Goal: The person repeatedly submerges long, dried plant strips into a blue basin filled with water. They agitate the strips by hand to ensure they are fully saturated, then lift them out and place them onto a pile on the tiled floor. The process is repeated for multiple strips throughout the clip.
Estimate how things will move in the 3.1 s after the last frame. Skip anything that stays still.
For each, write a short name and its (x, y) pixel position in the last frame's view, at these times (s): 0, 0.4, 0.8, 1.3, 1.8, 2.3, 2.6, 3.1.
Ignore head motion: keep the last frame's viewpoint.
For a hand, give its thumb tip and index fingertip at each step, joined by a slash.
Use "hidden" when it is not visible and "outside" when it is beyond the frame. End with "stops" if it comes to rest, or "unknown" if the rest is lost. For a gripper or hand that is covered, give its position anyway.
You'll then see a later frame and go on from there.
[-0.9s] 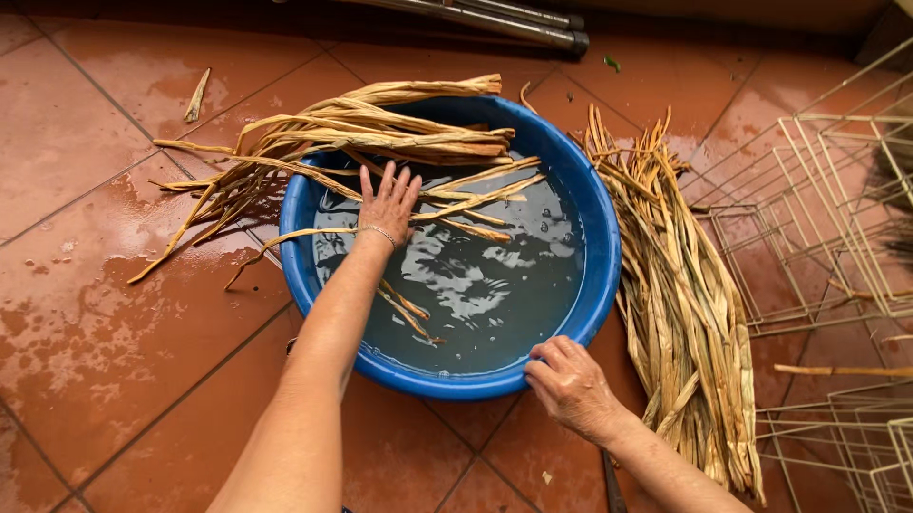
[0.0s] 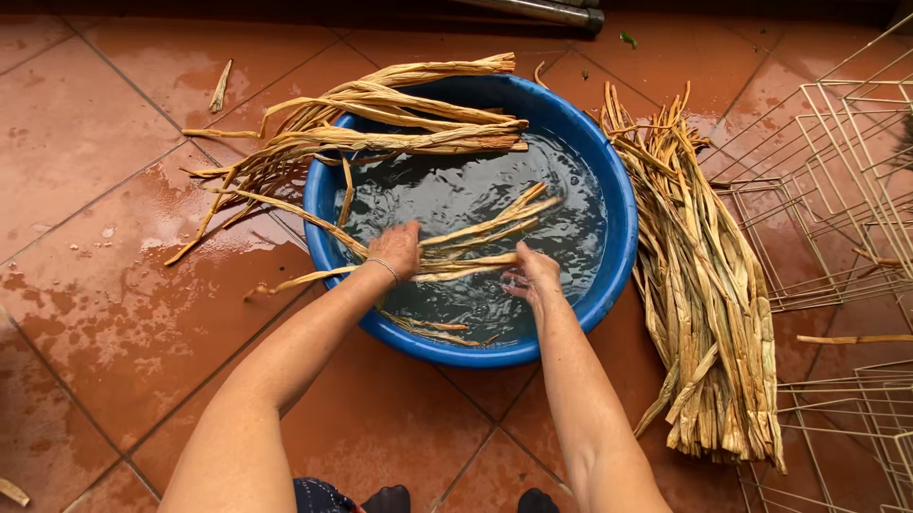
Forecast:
small bunch of dried plant strips: (449, 266) (479, 263) (472, 277) (482, 268) (484, 277) (485, 273) (490, 268) (512, 292)
left hand: (420, 253)/(424, 234) (481, 267)/(472, 263) (468, 265)/(465, 269) (485, 265)/(482, 273) (484, 255)/(484, 262) (486, 253)/(491, 261) (497, 267)/(491, 270) (499, 312)/(488, 317)
right hand: (516, 246)/(516, 252) (498, 252)/(500, 246) (497, 253)/(493, 254) (507, 245)/(503, 243) (510, 241)/(499, 250) (494, 245)/(483, 249) (494, 249)/(489, 254) (554, 235)/(547, 238)

